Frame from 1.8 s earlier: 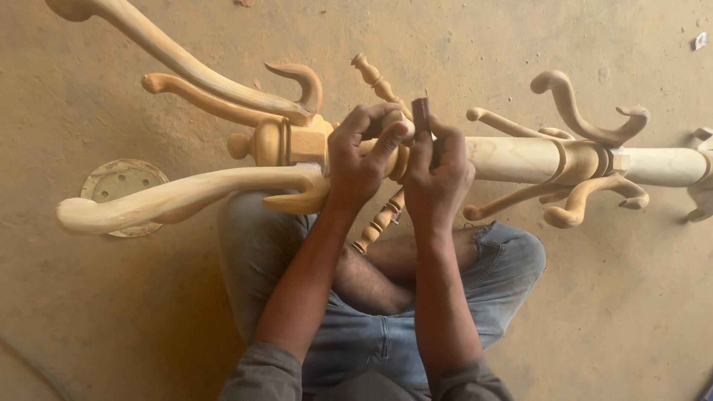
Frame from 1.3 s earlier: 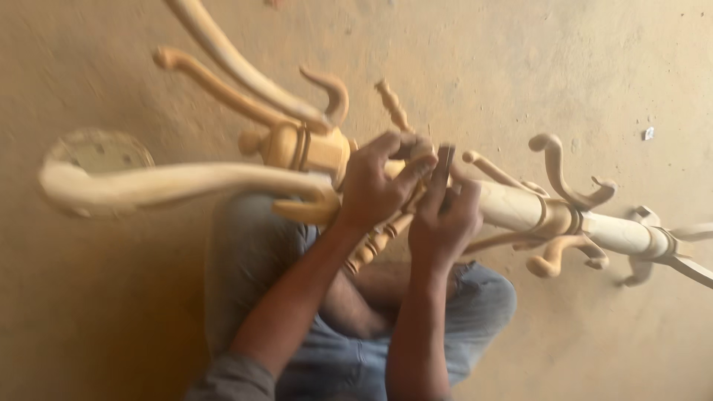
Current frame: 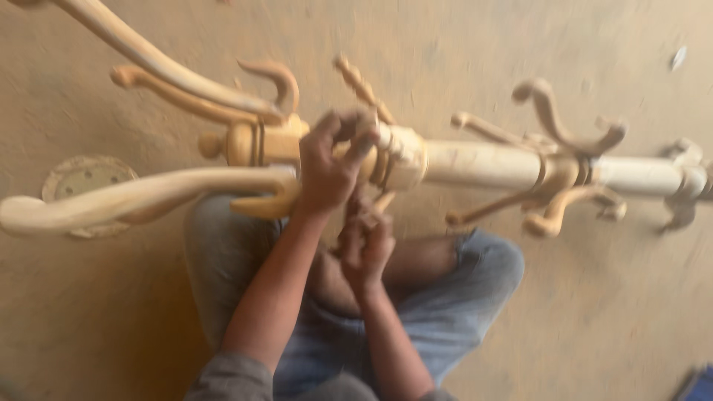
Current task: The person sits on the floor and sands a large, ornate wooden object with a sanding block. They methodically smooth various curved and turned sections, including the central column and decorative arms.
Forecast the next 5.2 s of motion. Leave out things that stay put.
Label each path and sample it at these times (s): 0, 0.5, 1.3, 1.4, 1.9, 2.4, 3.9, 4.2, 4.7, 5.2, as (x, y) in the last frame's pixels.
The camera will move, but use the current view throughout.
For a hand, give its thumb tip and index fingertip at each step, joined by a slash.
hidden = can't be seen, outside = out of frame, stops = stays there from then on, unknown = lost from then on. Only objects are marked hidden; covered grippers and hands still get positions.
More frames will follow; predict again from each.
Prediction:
carved wooden coat stand: (481, 165) (483, 169) (489, 172) (488, 171) (485, 168) (494, 179) (444, 153) (453, 159) (450, 131) (451, 128)
dark sandpaper sanding block: (359, 200) (396, 145) (405, 155) (404, 140) (375, 183) (474, 276) (567, 185) (567, 189) (593, 118) (418, 171)
left hand: (376, 132)/(370, 116) (369, 135)/(366, 120) (363, 132)/(360, 119) (365, 132)/(362, 120) (365, 136)/(363, 121) (354, 147)/(347, 134) (219, 160)/(210, 164) (245, 173)/(236, 171) (254, 143)/(219, 127) (257, 122)/(225, 113)
right hand: (362, 200)/(371, 184) (379, 176)/(402, 156) (398, 168)/(404, 149) (401, 160)/(403, 145) (386, 202)/(390, 192) (472, 278)/(481, 269) (569, 193)/(572, 182) (572, 181)/(571, 174) (588, 135)/(593, 125) (442, 160)/(442, 161)

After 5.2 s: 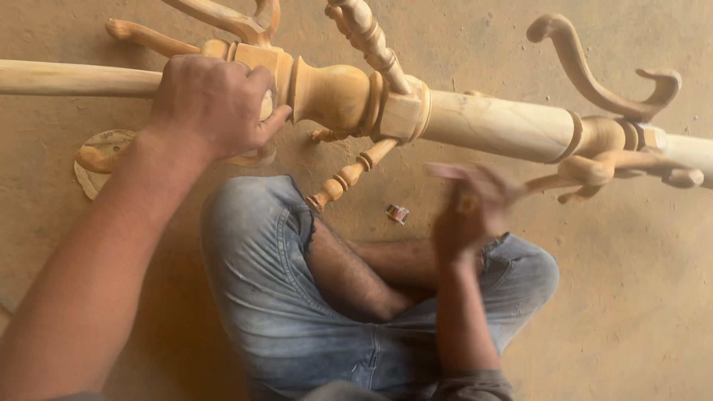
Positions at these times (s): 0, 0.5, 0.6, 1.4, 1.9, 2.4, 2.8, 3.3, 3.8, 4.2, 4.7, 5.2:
dark sandpaper sanding block: (455, 173) (414, 139) (390, 137) (416, 162) (408, 153) (399, 175) (394, 174) (402, 152) (400, 163) (397, 174) (395, 167) (399, 130)
left hand: (283, 106)/(249, 95) (284, 93)/(254, 95) (287, 89)/(255, 92) (284, 89)/(253, 93) (267, 98)/(242, 104) (274, 99)/(246, 106) (270, 98)/(242, 109) (280, 97)/(246, 106) (273, 93)/(252, 98) (268, 88)/(250, 103) (271, 86)/(251, 97) (290, 81)/(268, 79)
right hand: (484, 163)/(484, 163) (403, 142)/(398, 133) (404, 145)/(394, 136) (411, 158)/(418, 157) (408, 156)/(413, 153) (397, 164)/(407, 162) (396, 172)/(401, 172) (403, 153)/(408, 153) (406, 161)/(408, 163) (397, 170)/(399, 172) (407, 165)/(408, 165) (405, 130)/(394, 130)

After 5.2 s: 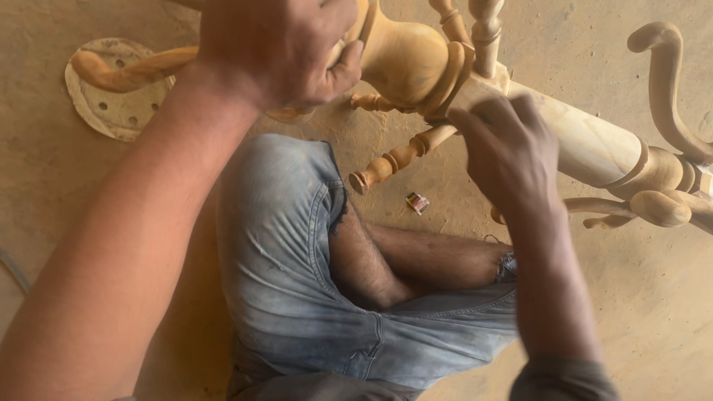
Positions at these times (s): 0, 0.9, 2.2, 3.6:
carved wooden coat stand: (574, 143) (581, 126) (604, 130) (568, 145)
left hand: (348, 36)/(324, 27) (349, 30)/(331, 31) (374, 21)/(357, 21) (327, 28)/(310, 43)
right hand: (454, 121)/(443, 118) (488, 140)/(442, 108) (500, 117)/(442, 112) (465, 146)/(454, 126)

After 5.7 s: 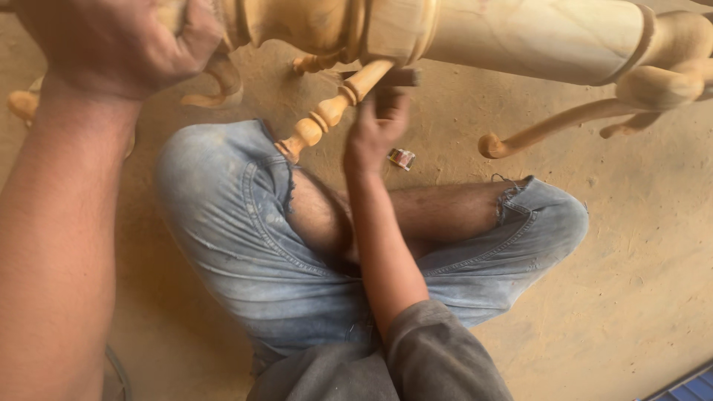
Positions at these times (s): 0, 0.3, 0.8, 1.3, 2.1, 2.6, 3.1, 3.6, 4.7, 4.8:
carved wooden coat stand: hidden (532, 35) (535, 39) (514, 47) (428, 47) (479, 4) outside (516, 17) (556, 16) (551, 13)
dark sandpaper sanding block: (388, 78) (385, 81) (399, 82) (303, 78) (338, 99) (437, 118) (583, 119) (561, 126) outside outside
right hand: (374, 88)/(384, 77) (361, 92)/(377, 83) (379, 91)/(391, 92) (316, 99)/(331, 68) (321, 95)/(331, 87) (443, 118)/(447, 103) (575, 125)/(570, 100) (554, 127)/(546, 112) outside outside

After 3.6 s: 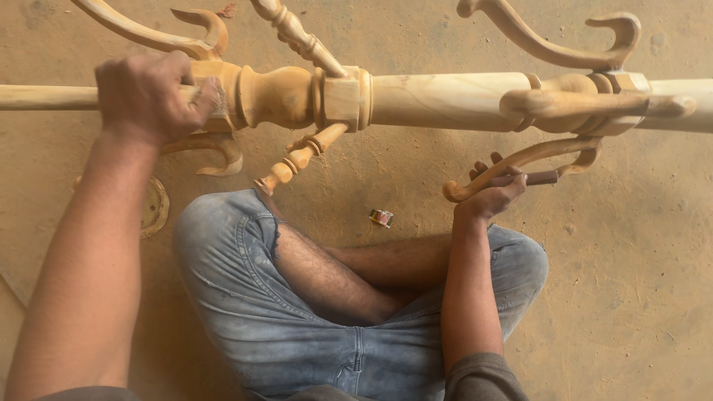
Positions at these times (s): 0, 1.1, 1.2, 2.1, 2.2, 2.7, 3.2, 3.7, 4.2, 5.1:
carved wooden coat stand: (448, 101) (444, 97) (435, 96) (448, 84) (426, 88) (430, 90) (432, 99) (444, 103) (458, 102) (299, 115)
dark sandpaper sanding block: (524, 179) (372, 80) (371, 83) (386, 98) (424, 61) (384, 67) (336, 91) (615, 162) (631, 82) (413, 114)
left hand: (204, 75)/(183, 86) (235, 86)/(215, 98) (235, 88)/(215, 99) (227, 103)/(199, 122) (222, 102)/(196, 122) (231, 97)/(207, 114) (237, 88)/(220, 95) (228, 79)/(210, 85) (331, 162)/(321, 148) (165, 179)/(157, 161)
right hand: (517, 180)/(509, 169) (386, 93)/(377, 80) (383, 88)/(381, 84) (410, 88)/(405, 96) (429, 72)/(427, 76) (383, 77)/(405, 49) (348, 105)/(377, 65) (564, 147)/(589, 124) (613, 68)/(670, 40) (410, 119)/(428, 93)

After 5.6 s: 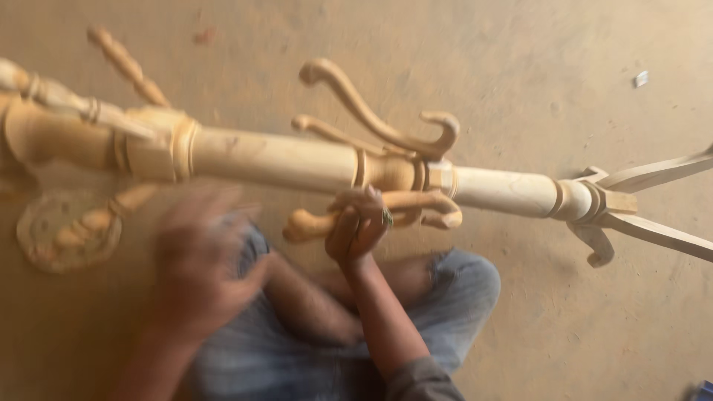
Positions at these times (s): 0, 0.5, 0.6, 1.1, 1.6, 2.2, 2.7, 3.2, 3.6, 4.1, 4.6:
carved wooden coat stand: (276, 160) (272, 172) (274, 170) (272, 171) (252, 158) (257, 148) (253, 145) (241, 168) (244, 170) (227, 171) (225, 173)
dark sandpaper sanding block: (377, 215) (450, 259) (526, 261) (509, 230) (475, 203) (472, 184) (454, 171) (463, 231) (403, 228) (409, 223) (426, 257)
left hand: (255, 251)/(239, 213) (328, 232)/(317, 230) (347, 234)/(325, 228) (340, 239)/(322, 230) (294, 209)/(287, 213) (301, 189)/(295, 191) (316, 177)/(297, 182) (300, 252)/(272, 236) (371, 247)/(353, 222) (372, 245)/(359, 214) (374, 245)/(359, 210)
right hand: (356, 214)/(366, 197) (440, 243)/(444, 226) (481, 240)/(489, 225) (487, 225)/(489, 209) (472, 209)/(469, 198) (450, 184)/(454, 172) (442, 178)/(442, 163) (446, 236)/(450, 220) (419, 240)/(422, 225) (417, 227)/(416, 220) (421, 250)/(423, 240)

